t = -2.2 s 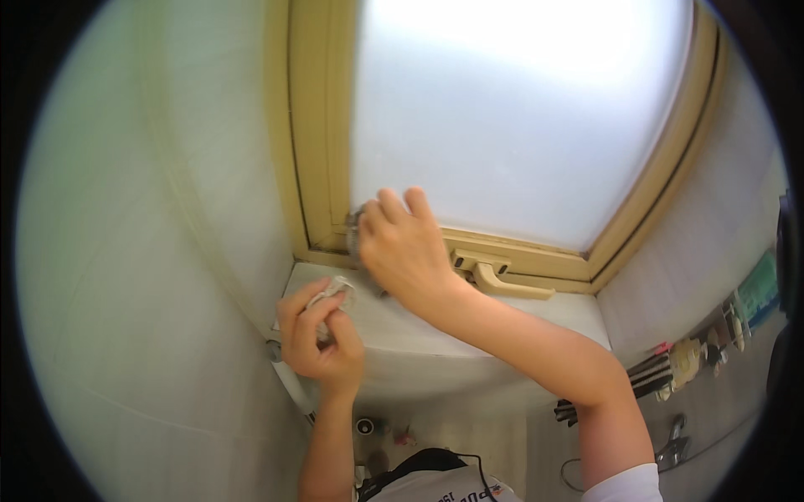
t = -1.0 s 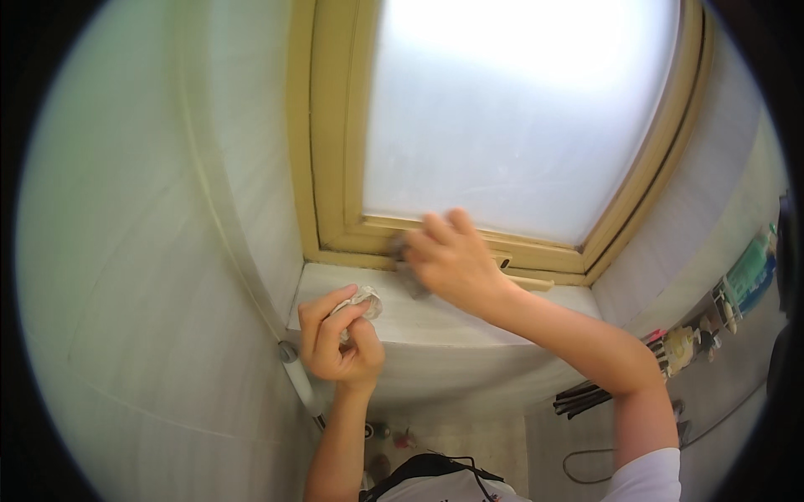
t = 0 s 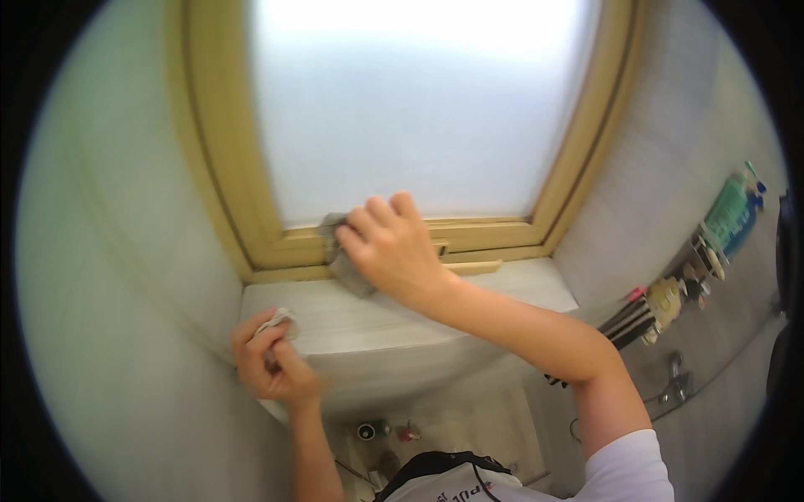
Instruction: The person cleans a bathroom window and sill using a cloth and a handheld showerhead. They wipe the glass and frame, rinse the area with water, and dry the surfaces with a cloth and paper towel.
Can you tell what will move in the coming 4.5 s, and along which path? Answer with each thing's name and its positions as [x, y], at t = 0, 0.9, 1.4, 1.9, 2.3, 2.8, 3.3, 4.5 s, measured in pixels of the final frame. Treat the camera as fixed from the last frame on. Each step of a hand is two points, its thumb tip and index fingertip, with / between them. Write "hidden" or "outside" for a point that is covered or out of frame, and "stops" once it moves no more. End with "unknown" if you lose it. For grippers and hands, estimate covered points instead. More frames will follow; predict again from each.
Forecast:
gray cleaning cloth: [344, 251] [456, 246] [428, 242] [421, 241] [481, 242] [496, 223] [489, 251] [526, 429]
crumpled white paper towel: [278, 328] [266, 315] [267, 319] [274, 316] [277, 314] [305, 319] [436, 371] [507, 401]
left hand: [273, 342]/[281, 332] [259, 330]/[270, 317] [259, 335]/[270, 322] [270, 332]/[279, 320] [270, 328]/[279, 316] [295, 337]/[308, 325] [425, 386]/[438, 374] [518, 407]/[503, 394]
right hand: [363, 243]/[361, 239] [471, 237]/[468, 236] [442, 232]/[436, 230] [433, 225]/[438, 231] [471, 230]/[477, 228] [515, 231]/[513, 231] [503, 248]/[503, 250] [551, 425]/[549, 408]

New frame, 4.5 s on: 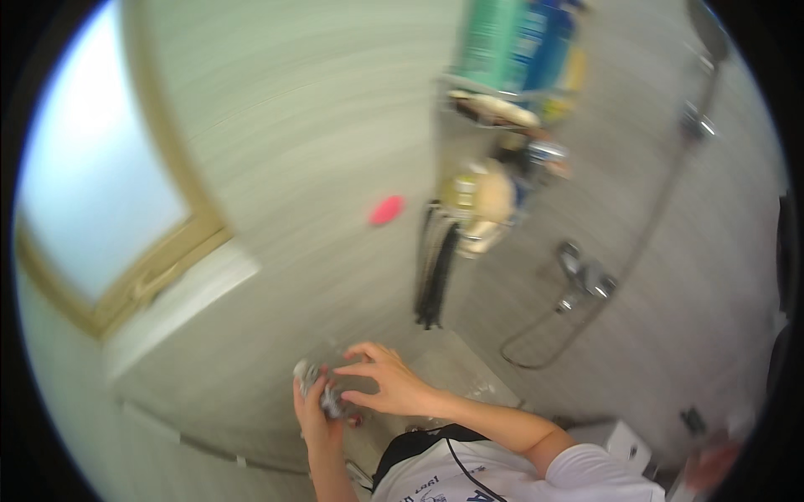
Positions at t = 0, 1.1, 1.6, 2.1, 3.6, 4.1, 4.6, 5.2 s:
gray cleaning cloth: [329, 399] [444, 373] [393, 407] [188, 398] [226, 420] [170, 451] [141, 453] [156, 462]
crumpled white paper towel: [305, 373] [448, 362] [397, 402] [194, 387] [218, 404] [157, 434] [129, 438] [144, 450]
chrome handheld showerhead: [707, 44] [546, 157] [316, 345] [119, 254] [118, 108] hidden hidden hidden
left hand: [315, 377]/[305, 366] [477, 363]/[467, 345] [394, 381]/[391, 381] [195, 353]/[195, 349] [210, 384]/[220, 380] [139, 414]/[156, 423] [112, 421]/[128, 434] [128, 433]/[143, 447]
right hand: [349, 393]/[342, 374] [574, 200]/[568, 195] [576, 277]/[598, 267] [593, 266]/[599, 259] [96, 222]/[130, 238] unknown

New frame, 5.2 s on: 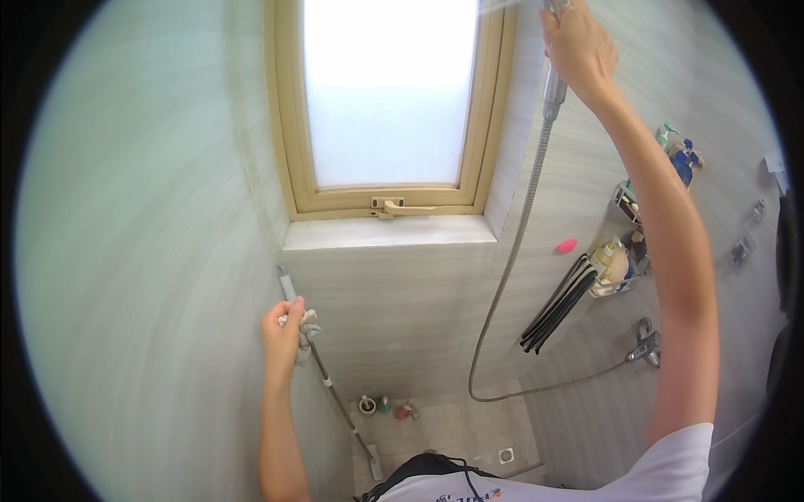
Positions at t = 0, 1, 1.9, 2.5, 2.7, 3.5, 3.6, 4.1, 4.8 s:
gray cleaning cloth: [308, 335] [312, 327] [302, 220] hidden hidden [368, 203] [370, 208] [383, 233] [448, 218]
crumpled white paper towel: [304, 320] [288, 312] [302, 241] [313, 202] [322, 199] [368, 198] [375, 200] [412, 211] [460, 226]
chrome handheld showerhead: [557, 13] [391, 172] [432, 188] [373, 162] [386, 177] [410, 180] [383, 170] [370, 145] [525, 201]
left hand: [300, 299]/[302, 318] [304, 316]/[287, 302] [315, 237]/[310, 232] [307, 204]/[307, 193] [313, 204]/[315, 200] [361, 200]/[368, 193] [342, 199]/[348, 194] [376, 233]/[381, 227] [454, 234]/[453, 218]
right hand: [555, 11]/[572, 26] [403, 206]/[418, 196] [442, 217]/[459, 207] [386, 194]/[406, 181] [402, 207]/[415, 193] [418, 212]/[434, 200] [395, 202]/[411, 189] [389, 175]/[404, 166] [528, 231]/[545, 223]

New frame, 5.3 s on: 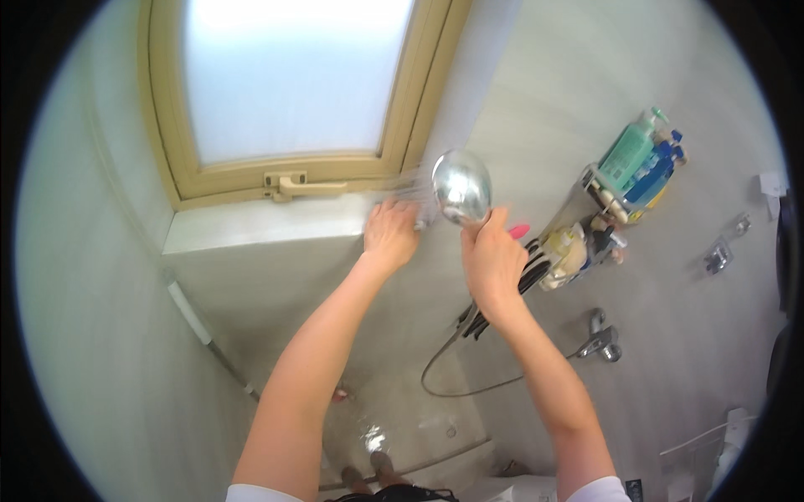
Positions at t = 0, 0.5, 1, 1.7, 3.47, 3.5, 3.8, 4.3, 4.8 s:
gray cleaning cloth: [418, 220] [372, 204] [318, 209] [240, 221] hidden hidden hidden hidden [371, 147]
crumpled white paper towel: [382, 214] [384, 224] [328, 226] [252, 236] [336, 135] [308, 139] [306, 151] [200, 184] [387, 167]
chrome handheld showerhead: [462, 190] [541, 76] [623, 23] hidden [498, 224] [497, 226] [471, 227] [449, 207] [456, 244]
left hand: [411, 227]/[416, 211] [373, 231]/[376, 213] [314, 235]/[323, 216] [241, 246]/[246, 227] [310, 131]/[326, 120] [286, 138]/[300, 126] [291, 158]/[303, 145] [193, 183]/[200, 168] [371, 162]/[375, 154]
right hand: [470, 222]/[491, 221] [565, 117]/[588, 118] [633, 69]/[657, 82] outside [480, 263]/[493, 257] [482, 266]/[495, 260] [460, 265]/[475, 261] [422, 241]/[440, 253] [421, 274]/[451, 289]

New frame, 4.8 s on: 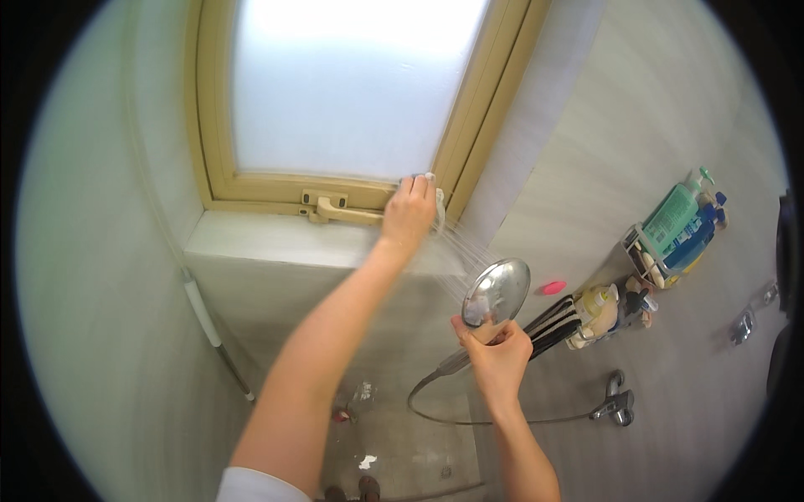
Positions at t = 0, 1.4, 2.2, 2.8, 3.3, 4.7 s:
gray cleaning cloth: [425, 179] outside [245, 134] [308, 215] [350, 238] hidden
crumpled white paper towel: [437, 203] [345, 14] [257, 140] [319, 225] [371, 251] [231, 220]
chrome handheld showerhead: [496, 296] [549, 143] [380, 186] [420, 287] [445, 300] [328, 279]
left hand: [422, 195]/[427, 188] outside [251, 148]/[258, 135] [303, 235]/[304, 222] [367, 260]/[365, 244] [219, 222]/[209, 214]
right hand: [455, 322]/[483, 341] [508, 179]/[533, 200] [353, 240]/[384, 242] [405, 323]/[425, 328] [418, 330]/[439, 337] [324, 326]/[349, 321]

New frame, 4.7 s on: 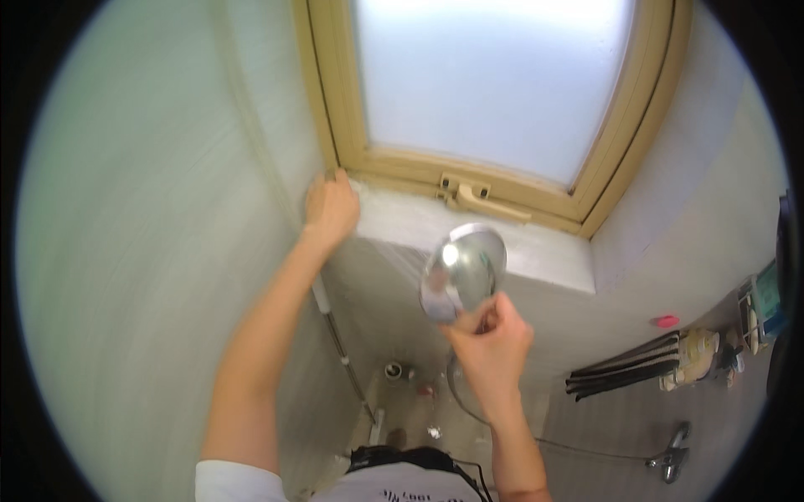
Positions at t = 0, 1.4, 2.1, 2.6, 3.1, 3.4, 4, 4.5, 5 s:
gray cleaning cloth: hidden [456, 229] [573, 240] [555, 232] [388, 65] [529, 74] [575, 85] [397, 155] [502, 236]
crumpled white paper towel: [361, 192] hidden [592, 265] [587, 264] [384, 44] [463, 66] [590, 133] [394, 171] [533, 240]
chrome handheld showerhead: [462, 275] [543, 302] [631, 351] [632, 349] [638, 295] [641, 305] [624, 326] [622, 351] [618, 360]
left hand: [347, 193]/[337, 184] [467, 260]/[473, 239] [581, 268]/[586, 249] [573, 262]/[578, 247] [382, 60]/[384, 34] [545, 106]/[571, 90] [577, 128]/[606, 118] [384, 168]/[399, 154] [523, 260]/[529, 248]
right hand: [448, 321]/[475, 322] [509, 333]/[531, 339] [591, 356]/[603, 378] [591, 358]/[603, 383] [589, 314]/[609, 349] [589, 319]/[608, 338] [580, 345]/[600, 361] [582, 372]/[597, 387] [582, 376]/[597, 396]

